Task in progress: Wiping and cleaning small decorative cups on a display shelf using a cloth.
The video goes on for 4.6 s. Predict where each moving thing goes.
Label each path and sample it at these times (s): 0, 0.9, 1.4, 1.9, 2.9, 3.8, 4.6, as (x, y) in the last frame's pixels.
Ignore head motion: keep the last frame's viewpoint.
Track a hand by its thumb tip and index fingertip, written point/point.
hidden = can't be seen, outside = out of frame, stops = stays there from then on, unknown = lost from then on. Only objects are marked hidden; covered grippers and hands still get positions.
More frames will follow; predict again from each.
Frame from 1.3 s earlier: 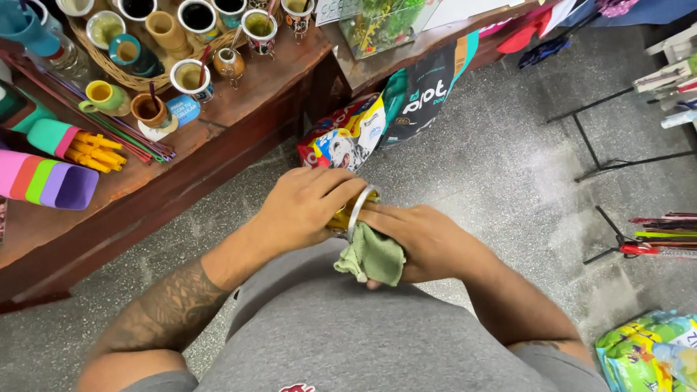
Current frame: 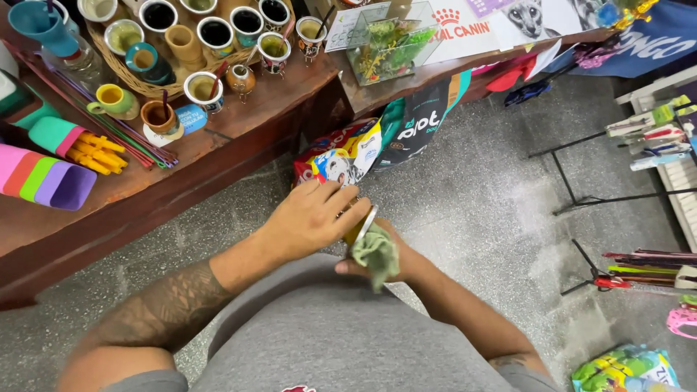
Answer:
yellow mate cup with metal rim: (358, 224) (301, 214) (302, 242) (348, 274) (347, 301) (333, 258) (297, 204)
green cloth: (377, 253) (346, 240) (357, 264) (380, 271) (360, 320) (341, 292) (303, 241)
left hand: (358, 210)/(367, 200) (304, 199)/(314, 191) (306, 226)/(310, 220) (349, 257)/(356, 249) (344, 286)/(356, 276) (318, 240)/(339, 234) (289, 192)/(305, 180)
right hand: (335, 270)/(356, 256) (296, 255)/(298, 247) (310, 292)/(317, 285) (353, 278)/(348, 286) (343, 331)/(336, 289) (309, 292)/(322, 281) (272, 234)/(284, 227)

